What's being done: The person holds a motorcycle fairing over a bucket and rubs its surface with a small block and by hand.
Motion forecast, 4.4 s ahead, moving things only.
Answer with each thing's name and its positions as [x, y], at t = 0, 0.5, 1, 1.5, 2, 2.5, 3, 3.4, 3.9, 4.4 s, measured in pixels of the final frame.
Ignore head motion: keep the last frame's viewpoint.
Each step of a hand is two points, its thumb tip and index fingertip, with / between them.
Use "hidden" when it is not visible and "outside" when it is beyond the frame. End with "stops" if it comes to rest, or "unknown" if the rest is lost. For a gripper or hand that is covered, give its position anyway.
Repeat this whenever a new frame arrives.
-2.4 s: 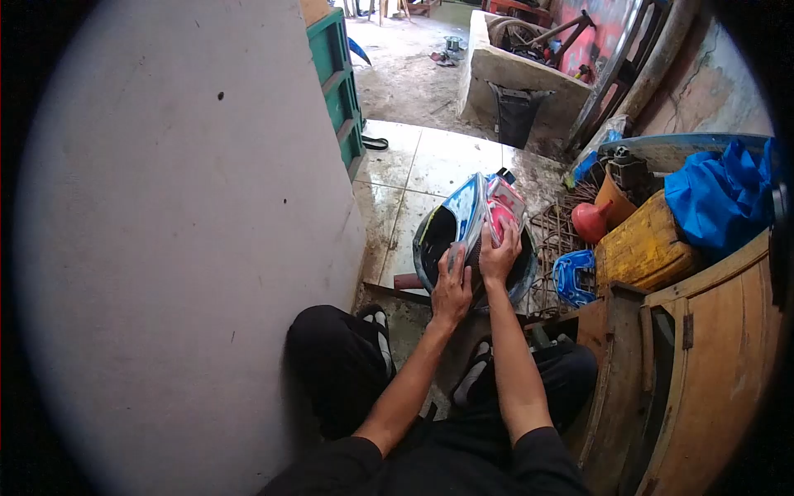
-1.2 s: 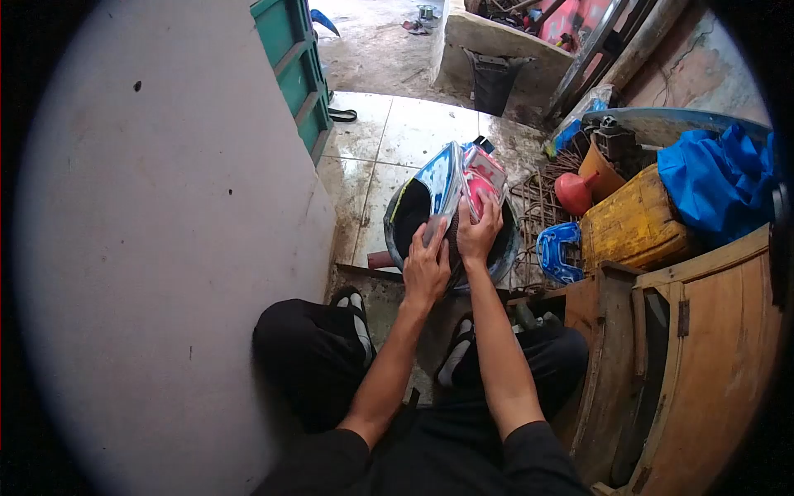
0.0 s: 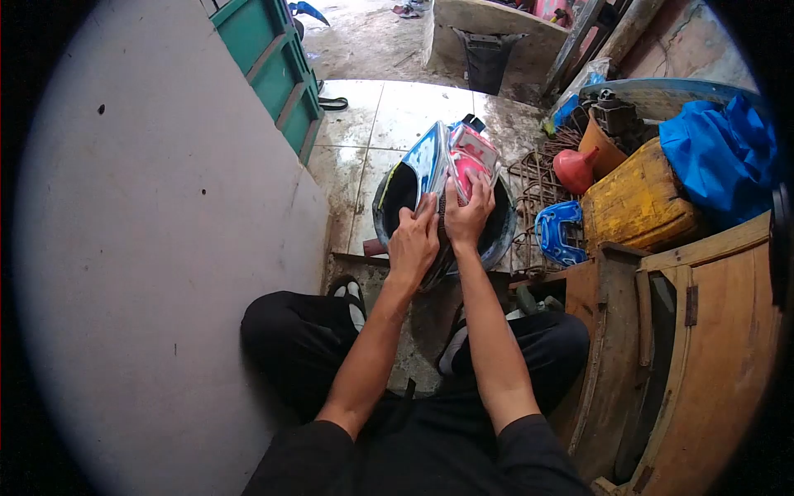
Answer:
small reddish-brown sanding block: [426, 210] [424, 210] [426, 201] [423, 209] [419, 216] [427, 197] [433, 187] [440, 170] [440, 176] [439, 181]
left hand: [434, 219]/[432, 198] [437, 215]/[434, 199] [436, 203]/[432, 195] [435, 211]/[434, 203] [427, 220]/[429, 211] [434, 203]/[432, 196] [442, 195]/[439, 192] [451, 173]/[445, 173] stops
right hand: [450, 182]/[470, 172] [450, 184]/[470, 171] [450, 182]/[470, 172] [450, 184]/[482, 174] [451, 180]/[483, 170] [450, 182]/[481, 173] [454, 181]/[481, 172] [460, 181]/[478, 172] stops

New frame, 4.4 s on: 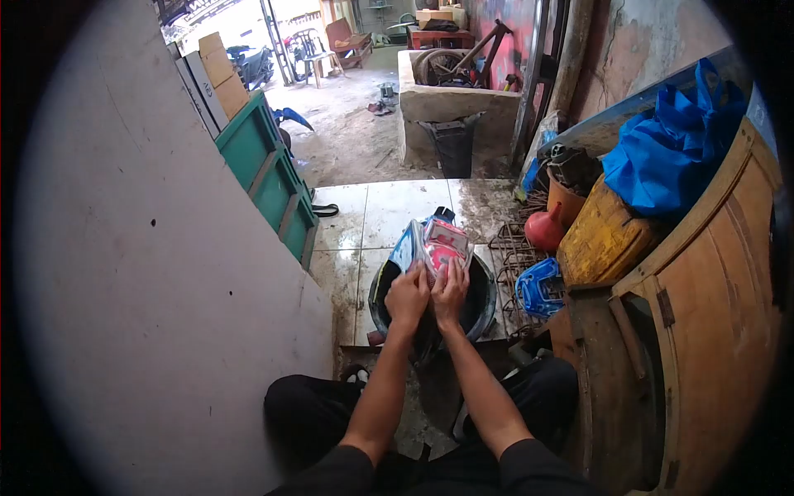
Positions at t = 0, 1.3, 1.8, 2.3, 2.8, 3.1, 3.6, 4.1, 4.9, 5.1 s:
small reddish-brown sanding block: [417, 272] [416, 272] [412, 290] [402, 313] [405, 304] [404, 313] [404, 309] [407, 295] stops
left hand: [425, 268]/[423, 268] [424, 270]/[420, 267] [422, 285]/[418, 282] [414, 324]/[409, 309] [419, 311]/[413, 292] [415, 319]/[412, 301] [411, 309]/[413, 298] [416, 300]/[414, 288] stops

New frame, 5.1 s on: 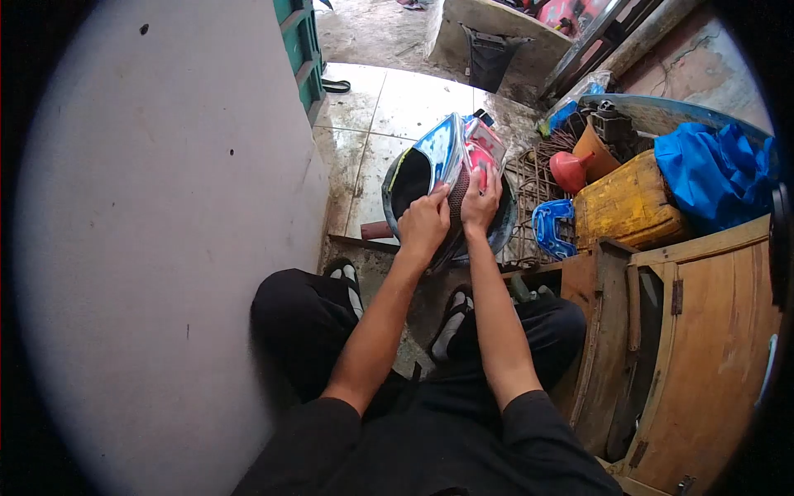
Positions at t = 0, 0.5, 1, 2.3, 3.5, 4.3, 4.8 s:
small reddish-brown sanding block: [439, 195] [443, 187] [433, 207] [425, 227] [419, 221] [413, 232] [417, 232]
left hand: [445, 201]/[446, 193] [450, 193]/[449, 182] [444, 215]/[440, 199] [441, 237]/[433, 216] [436, 224]/[426, 207] [428, 234]/[422, 219] [431, 237]/[425, 219]

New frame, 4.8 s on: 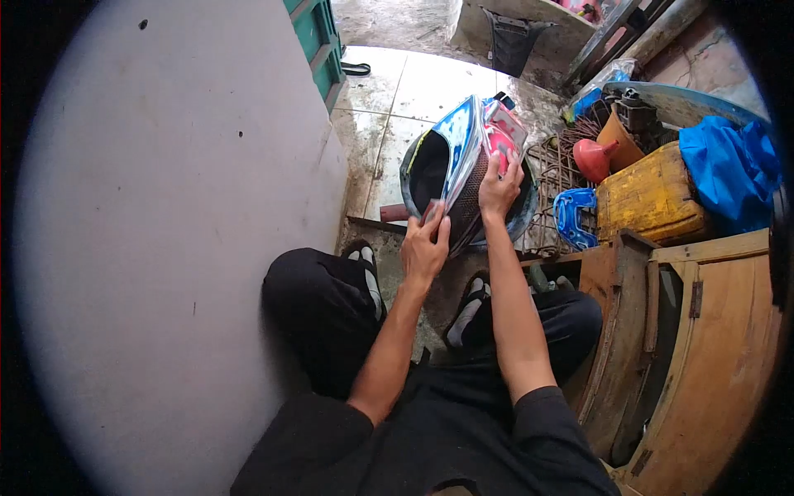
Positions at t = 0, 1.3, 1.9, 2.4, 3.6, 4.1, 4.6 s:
small reddish-brown sanding block: [433, 215] [419, 209] [435, 208] [435, 209] [435, 225] [439, 203] [443, 190]
left hand: [448, 220]/[442, 202] [433, 213]/[411, 190] [442, 212]/[435, 205] [441, 215]/[436, 202] [443, 225]/[440, 215] [445, 212]/[443, 210] [448, 194]/[448, 187]

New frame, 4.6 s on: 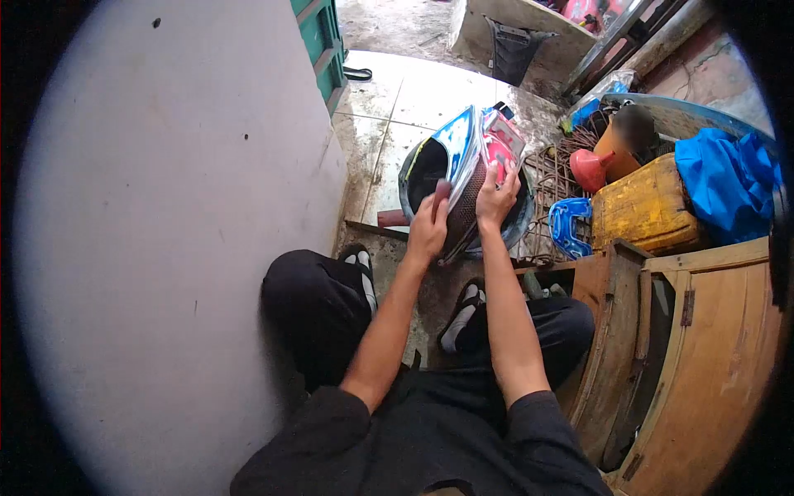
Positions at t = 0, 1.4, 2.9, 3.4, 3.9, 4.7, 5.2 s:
small reddish-brown sanding block: [440, 197] [444, 189] [449, 172] [454, 144] [464, 122] [457, 139] [464, 117]
left hand: [446, 201]/[445, 194] [450, 193]/[447, 179] [456, 174]/[448, 165] [464, 149]/[459, 133] [472, 124]/[461, 113] [467, 150]/[458, 132] [472, 126]/[465, 119]

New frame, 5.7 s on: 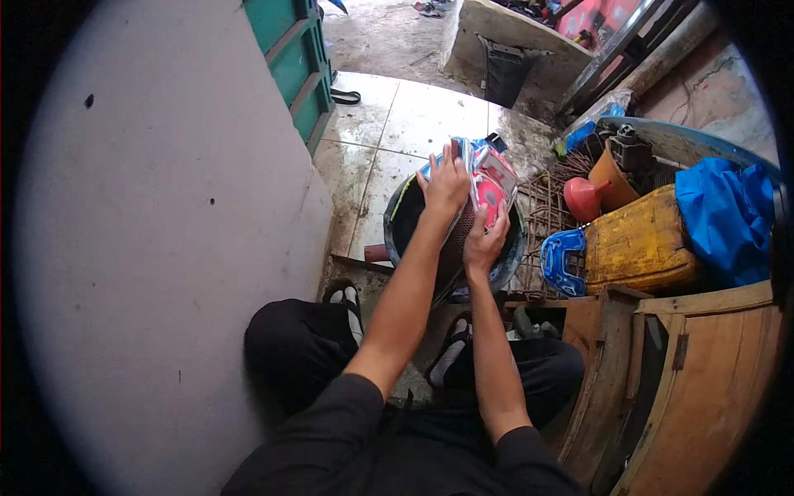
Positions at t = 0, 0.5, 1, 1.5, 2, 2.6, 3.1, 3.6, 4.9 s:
small reddish-brown sanding block: [453, 153] [447, 179] [446, 204] [448, 180] [452, 150] [443, 199] [451, 186] [449, 157] [450, 152]
left hand: [460, 167]/[454, 157] [459, 189]/[447, 168] [455, 208]/[446, 185] [457, 189]/[447, 170] [456, 162]/[449, 149] [451, 205]/[441, 186] [462, 192]/[453, 173] [453, 168]/[446, 155] [454, 162]/[446, 150]

